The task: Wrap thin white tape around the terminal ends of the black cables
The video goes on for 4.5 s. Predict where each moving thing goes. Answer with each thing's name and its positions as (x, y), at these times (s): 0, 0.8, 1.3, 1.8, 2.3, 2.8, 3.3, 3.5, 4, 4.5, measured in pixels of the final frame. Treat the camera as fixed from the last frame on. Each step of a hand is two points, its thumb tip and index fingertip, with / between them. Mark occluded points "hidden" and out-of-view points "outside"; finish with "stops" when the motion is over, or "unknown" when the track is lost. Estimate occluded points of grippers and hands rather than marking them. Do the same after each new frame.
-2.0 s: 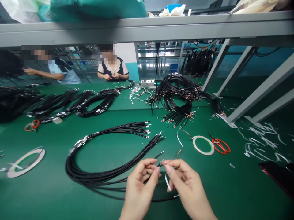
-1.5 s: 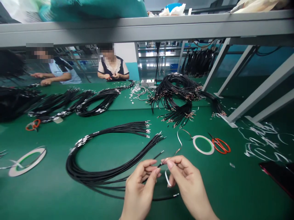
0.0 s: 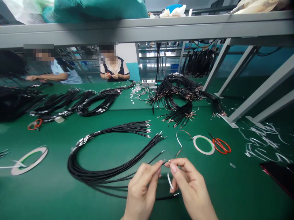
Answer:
black cable with metal terminal: (164, 163) (162, 165) (164, 164) (159, 166) (159, 164) (158, 163) (158, 163) (157, 163) (155, 166) (157, 165)
thin white tape strip: (170, 180) (168, 184) (167, 185) (165, 183) (163, 181) (165, 177) (163, 181) (161, 183) (159, 185) (162, 182)
left hand: (156, 174)/(163, 161) (156, 177)/(163, 167) (156, 177)/(165, 165) (159, 168)/(161, 166) (160, 166)/(159, 165) (158, 161)/(158, 163) (158, 165)/(158, 163) (157, 163)/(157, 162) (155, 165)/(156, 168) (160, 168)/(156, 163)
right hand: (172, 165)/(169, 168) (165, 166)/(164, 174) (164, 166)/(164, 175) (163, 167)/(161, 174) (161, 166)/(159, 173) (162, 165)/(160, 166) (162, 167)/(160, 171) (161, 167)/(159, 172) (160, 169)/(158, 175) (162, 166)/(162, 173)

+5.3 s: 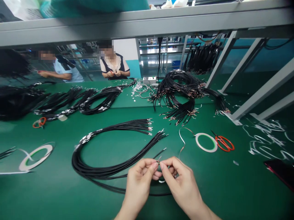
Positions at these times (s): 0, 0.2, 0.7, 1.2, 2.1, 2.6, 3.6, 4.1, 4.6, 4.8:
black cable with metal terminal: (158, 163) (158, 163) (158, 164) (158, 164) (156, 164) (157, 163) (163, 168) (174, 206) (169, 192) (169, 192)
black cable with metal terminal: (123, 176) (123, 176) (123, 176) (123, 176) (123, 176) (123, 176) (123, 176) (123, 176) (165, 158) (165, 161)
thin white tape strip: (162, 181) (162, 182) (164, 183) (163, 178) (163, 181) (165, 172) (169, 163) (183, 145) (177, 150) (175, 153)
left hand: (159, 164)/(158, 164) (159, 164)/(158, 166) (159, 164)/(159, 173) (163, 167)/(158, 166) (157, 163)/(157, 176) (158, 163)/(159, 172) (164, 171)/(163, 173) (172, 190)/(178, 187) (165, 156)/(165, 158) (165, 158)/(165, 160)
right hand: (163, 166)/(161, 171) (162, 166)/(160, 171) (161, 165)/(159, 171) (162, 162)/(160, 167) (159, 165)/(157, 170) (161, 158)/(160, 164) (168, 159)/(167, 154) (182, 149)/(182, 141) (175, 154)/(177, 144) (171, 153)/(173, 144)

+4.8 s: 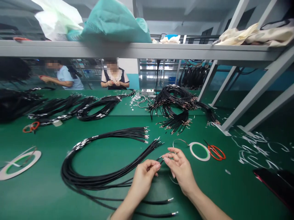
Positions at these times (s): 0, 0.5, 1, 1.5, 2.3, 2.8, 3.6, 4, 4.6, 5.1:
black cable with metal terminal: (161, 161) (162, 167) (161, 160) (161, 168) (159, 171) (160, 168) (159, 163) (162, 162) (162, 163) (161, 165)
thin white tape strip: (170, 159) (165, 168) (170, 168) (166, 175) (166, 180) (174, 153) (175, 151) (173, 149) (174, 150) (176, 152)
left hand: (161, 164)/(161, 168) (163, 167)/(162, 173) (161, 166)/(163, 160) (166, 168)/(165, 166) (166, 170)/(157, 169) (162, 167)/(164, 163) (162, 165)/(159, 157) (163, 166)/(162, 166) (162, 167)/(164, 163) (160, 167)/(160, 159)
right hand: (167, 158)/(169, 150) (166, 161)/(169, 153) (174, 160)/(170, 158) (168, 170)/(161, 163) (165, 167)/(159, 166) (165, 167)/(160, 167) (168, 162)/(165, 163) (169, 161)/(168, 156) (173, 162)/(171, 162) (166, 177)/(161, 172)

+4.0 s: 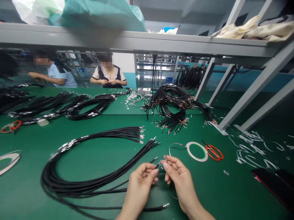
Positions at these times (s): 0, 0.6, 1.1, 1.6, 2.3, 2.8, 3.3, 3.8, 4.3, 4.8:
left hand: (158, 169)/(157, 169) (158, 170)/(159, 166) (155, 171)/(155, 162) (156, 171)/(161, 166) (158, 172)/(158, 164) (158, 175)/(164, 169) (157, 171)/(160, 166) (160, 169)/(160, 168) (158, 165)/(159, 170) (159, 171)/(159, 167)
right hand: (165, 163)/(164, 158) (169, 165)/(167, 164) (161, 182)/(156, 176) (164, 169)/(162, 170) (162, 167)/(161, 174) (162, 167)/(162, 175) (162, 168)/(159, 170) (162, 169)/(161, 176) (160, 172)/(159, 178) (161, 171)/(160, 176)

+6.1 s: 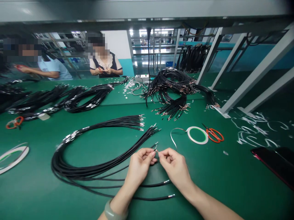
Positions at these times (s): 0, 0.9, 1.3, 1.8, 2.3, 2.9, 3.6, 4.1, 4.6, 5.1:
black cable with metal terminal: (155, 150) (154, 152) (158, 151) (158, 152) (161, 152) (161, 152) (158, 153) (159, 153) (157, 153) (157, 153)
left hand: (157, 153)/(156, 152) (157, 153)/(157, 150) (157, 155)/(155, 149) (157, 156)/(158, 153) (158, 158)/(162, 152) (157, 158)/(162, 151) (157, 157)/(161, 151) (157, 156)/(161, 151) (160, 154)/(159, 151) (158, 151)/(159, 154)
right hand: (160, 154)/(160, 160) (158, 162)/(154, 164) (163, 150)/(163, 155) (162, 153)/(164, 158) (161, 154)/(165, 158) (161, 153)/(165, 158) (160, 153)/(164, 158) (159, 154)/(163, 158) (158, 152)/(160, 158) (158, 154)/(159, 160)

